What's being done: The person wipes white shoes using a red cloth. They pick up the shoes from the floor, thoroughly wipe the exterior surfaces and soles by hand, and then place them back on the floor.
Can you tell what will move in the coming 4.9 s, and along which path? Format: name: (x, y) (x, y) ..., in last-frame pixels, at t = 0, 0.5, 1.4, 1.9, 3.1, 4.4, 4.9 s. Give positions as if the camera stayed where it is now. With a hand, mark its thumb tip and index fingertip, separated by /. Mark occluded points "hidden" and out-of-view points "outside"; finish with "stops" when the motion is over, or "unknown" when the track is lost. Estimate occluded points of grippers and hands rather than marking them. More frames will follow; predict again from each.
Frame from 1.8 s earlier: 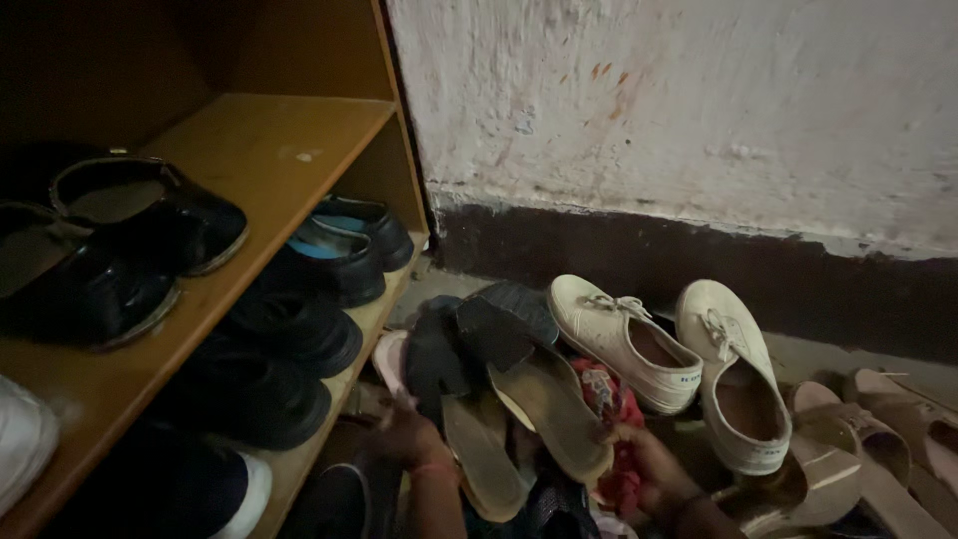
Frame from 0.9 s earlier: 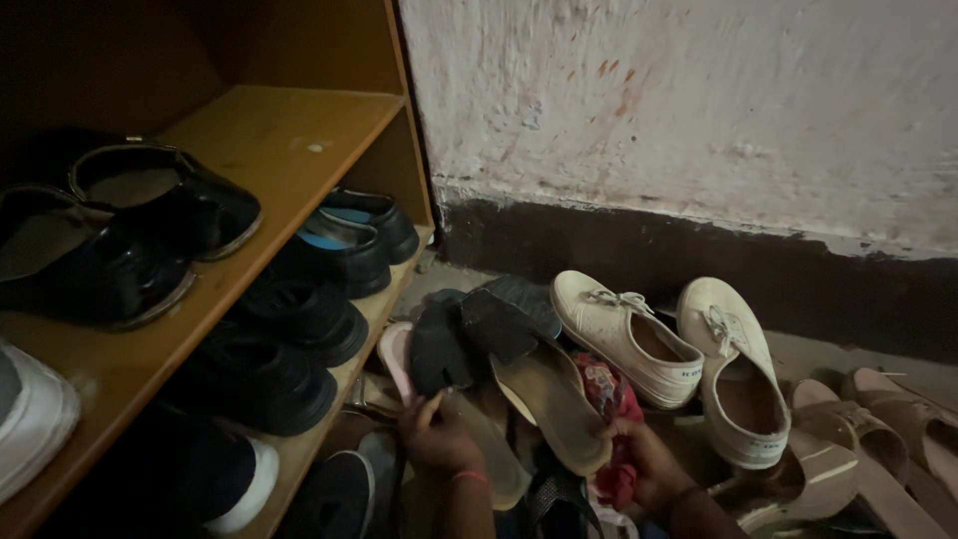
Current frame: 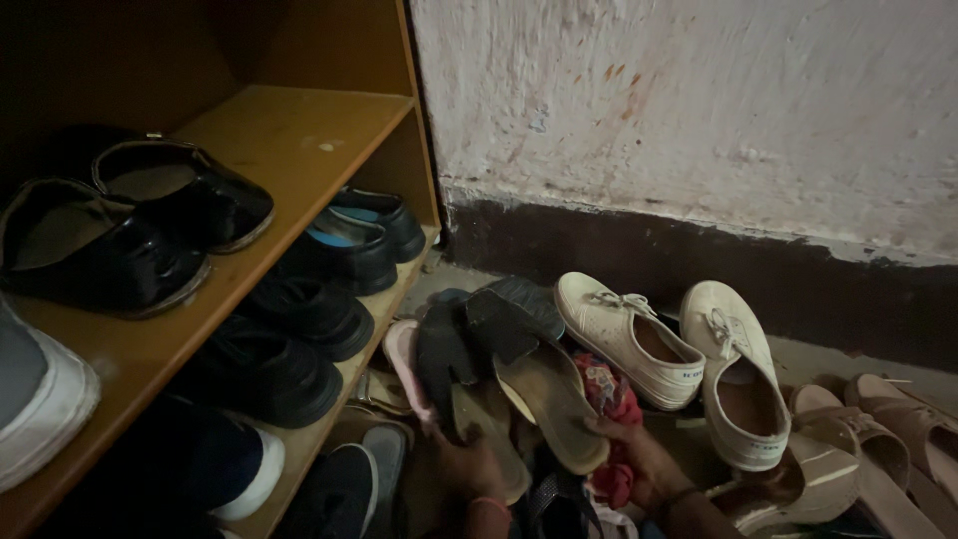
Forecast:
black mule with tan insole: (469, 397) (460, 377) (478, 292) (375, 207) (265, 153) (237, 143) (270, 134)
black mule with tan insole: (536, 377) (543, 343) (579, 277) (485, 165) (307, 98) (267, 89) (330, 92)
red patterned cloth: (612, 416) (621, 398) (651, 348) (591, 247) (436, 112) (391, 97) (515, 164)
left hand: (472, 426)/(428, 419) (447, 415)/(449, 412) (470, 323)/(477, 334) (385, 248)/(398, 253) (364, 188)/(300, 184) (339, 197)/(332, 190) (507, 239)/(437, 185)
right hand: (592, 421)/(577, 424) (606, 396)/(584, 392) (635, 340)/(615, 331) (577, 226)/(556, 225) (417, 110)/(421, 105) (391, 144)/(398, 104) (517, 191)/(524, 158)

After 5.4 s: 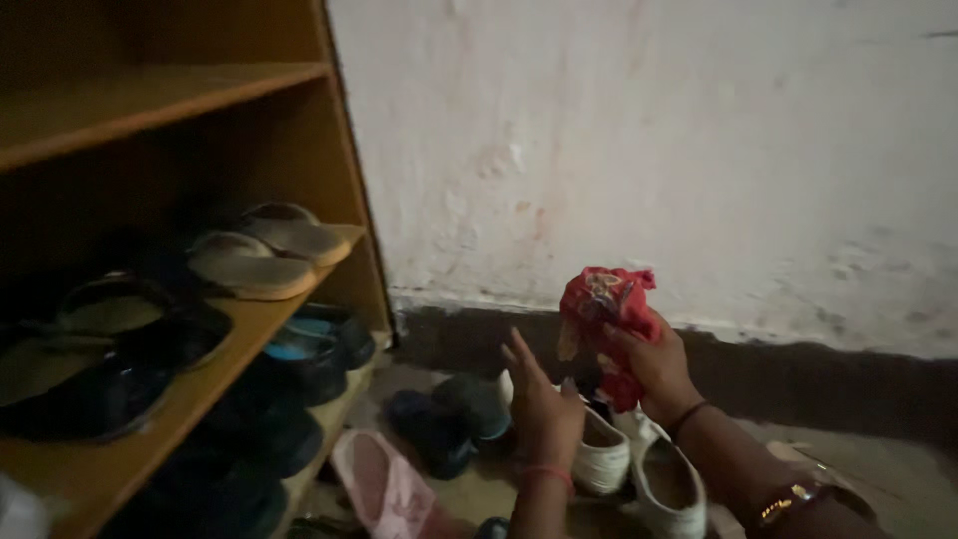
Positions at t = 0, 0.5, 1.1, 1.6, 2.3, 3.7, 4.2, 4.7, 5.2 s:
red patterned cloth: (608, 319) (692, 372) (600, 420) (579, 435) (804, 199) (647, 383) (783, 240) (702, 308) (684, 402)
white lace-up sneaker: (588, 434) (645, 428) (589, 411) (617, 479) (604, 427) (632, 432) (629, 428) (629, 426) (644, 413)
left hand: (568, 382)/(509, 332) (628, 429)/(605, 393) (607, 460)/(556, 439) (572, 444)/(590, 441) (586, 444)/(544, 403) (607, 454)/(569, 390) (599, 448)/(562, 385) (587, 451)/(550, 378) (596, 445)/(557, 373)
right hand: (611, 328)/(618, 310) (689, 382)/(693, 362) (627, 463)/(611, 415) (607, 467)/(592, 429) (798, 308)/(796, 286) (685, 402)/(677, 385) (773, 318)/(760, 306) (752, 328)/(736, 330) (725, 412)/(718, 428)

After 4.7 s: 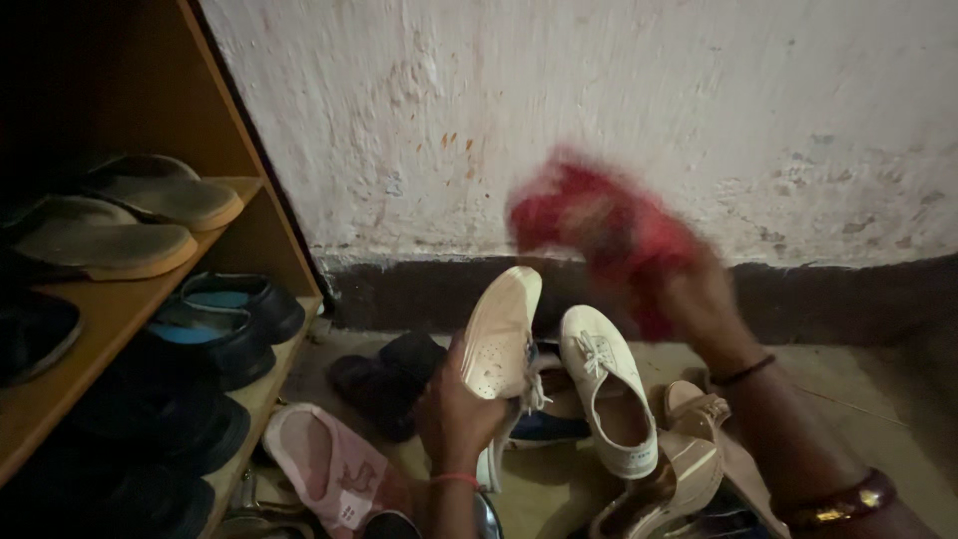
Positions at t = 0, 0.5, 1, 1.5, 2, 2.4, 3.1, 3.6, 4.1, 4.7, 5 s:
red patterned cloth: (602, 232) (595, 331) (605, 406) (593, 394) (598, 261) (586, 247) (642, 176) (600, 236) (558, 329) (562, 325) (560, 382)
white lace-up sneaker: (501, 371) (505, 358) (517, 361) (501, 350) (505, 359) (500, 361) (499, 353) (473, 351) (461, 352) (462, 369) (467, 371)
left hand: (498, 394)/(456, 325) (505, 388)/(462, 319) (512, 394)/(473, 322) (498, 386)/(466, 323) (510, 393)/(463, 326) (514, 385)/(446, 315) (520, 379)/(428, 319) (472, 371)/(446, 340) (457, 366)/(461, 350) (452, 366)/(454, 346) (439, 371)/(457, 344)
right hand: (650, 247)/(636, 251) (632, 335)/(627, 351) (597, 385)/(590, 400) (612, 393)/(606, 392) (608, 295)/(600, 287) (640, 278)/(627, 272) (643, 256)/(631, 228) (624, 277)/(615, 286) (594, 336)/(583, 322) (595, 342)/(588, 307) (593, 392)/(589, 385)

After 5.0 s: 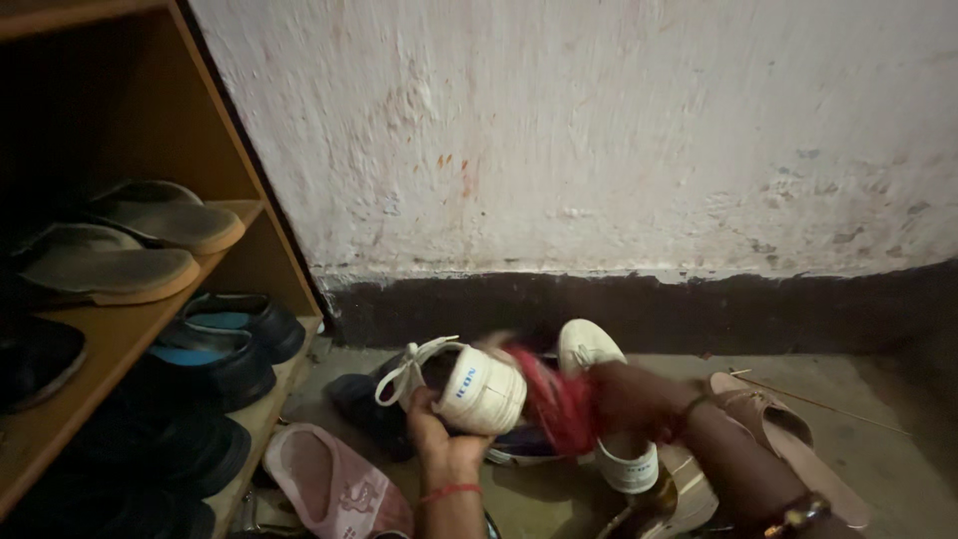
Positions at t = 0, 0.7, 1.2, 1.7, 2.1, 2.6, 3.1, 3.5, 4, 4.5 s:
red patterned cloth: (554, 398) (603, 466) (570, 436) (540, 344) (558, 240) (570, 261) (563, 327) (540, 285) (610, 245) (572, 280)
white lace-up sneaker: (461, 389) (442, 398) (450, 393) (449, 387) (453, 392) (450, 392) (461, 381) (514, 370) (562, 340) (542, 389)
left hand: (433, 389)/(451, 362) (429, 388)/(437, 367) (437, 377)/(453, 358) (445, 376)/(460, 356) (435, 386)/(450, 365) (433, 378)/(455, 355) (445, 369)/(461, 349) (509, 366)/(551, 353) (519, 349)/(556, 390) (526, 338)/(542, 346)
right hand: (586, 407)/(583, 400) (624, 442)/(615, 435) (610, 420)/(591, 418) (598, 379)/(575, 363) (614, 290)/(600, 238) (614, 303)/(601, 302) (587, 353)/(573, 328) (538, 401)/(540, 301) (585, 338)/(599, 279) (581, 320)/(574, 289)

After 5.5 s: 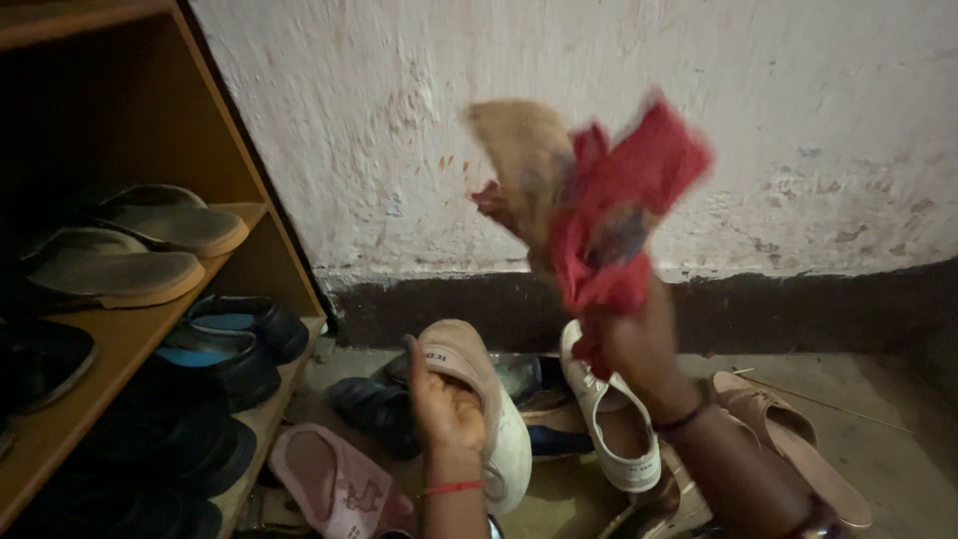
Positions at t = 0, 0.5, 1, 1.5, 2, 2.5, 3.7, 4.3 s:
red patterned cloth: (599, 217) (548, 241) (532, 328) (544, 403) (578, 479) (550, 385) (463, 344) (465, 343)
white lace-up sneaker: (479, 407) (480, 407) (473, 402) (476, 405) (477, 413) (481, 395) (507, 442) (509, 444)
left hand: (406, 346)/(441, 331) (410, 347)/(441, 331) (412, 347)/(437, 328) (418, 348)/(445, 330) (422, 353)/(445, 337) (423, 345)/(458, 327) (445, 335)/(478, 312) (429, 346)/(478, 321)
right hand: (583, 314)/(582, 294) (583, 322)/(568, 300) (582, 344)/(567, 319) (586, 400)/(578, 393) (592, 451)/(587, 426) (580, 417)/(578, 404) (490, 414)/(478, 359) (496, 408)/(491, 350)

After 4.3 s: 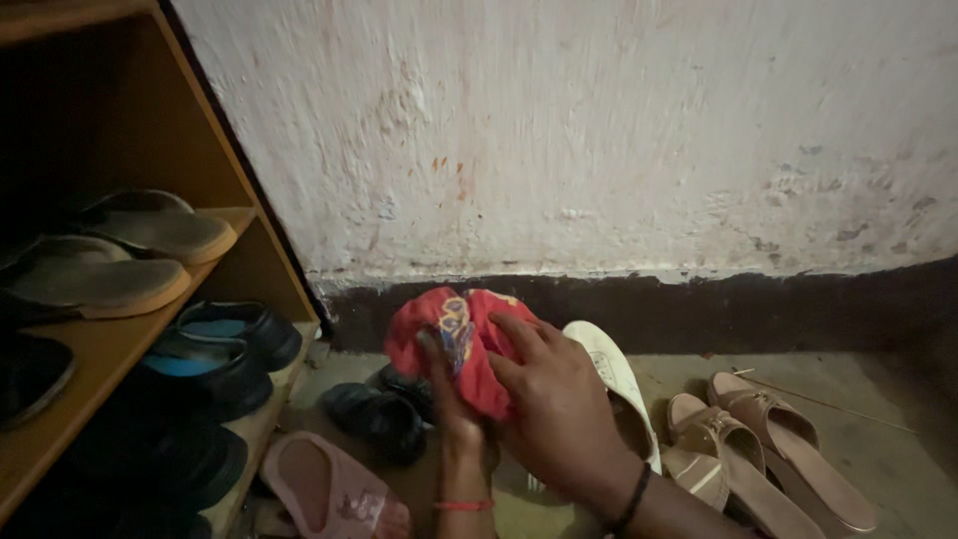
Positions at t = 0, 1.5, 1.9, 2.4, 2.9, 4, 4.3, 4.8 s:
red patterned cloth: (460, 344) (601, 355) (574, 344) (555, 356) (593, 302) (538, 336) (581, 304) (591, 321)
white lace-up sneaker: (506, 446) (597, 426) (566, 414) (512, 393) (516, 372) (543, 411) (561, 415) (525, 395)
left hand: (425, 347)/(475, 320) (529, 362)/(574, 362) (666, 414)/(639, 422) (647, 420)/(603, 419) (516, 353)/(515, 340) (557, 415)/(551, 391) (583, 430)/(582, 403) (528, 434)/(544, 406)
right hand: (491, 411)/(486, 352) (579, 361)/(560, 359) (577, 367)/(563, 375) (581, 355)/(550, 368) (570, 371)/(562, 329) (548, 369)/(554, 310) (603, 310)/(607, 276) (601, 338)/(603, 289)

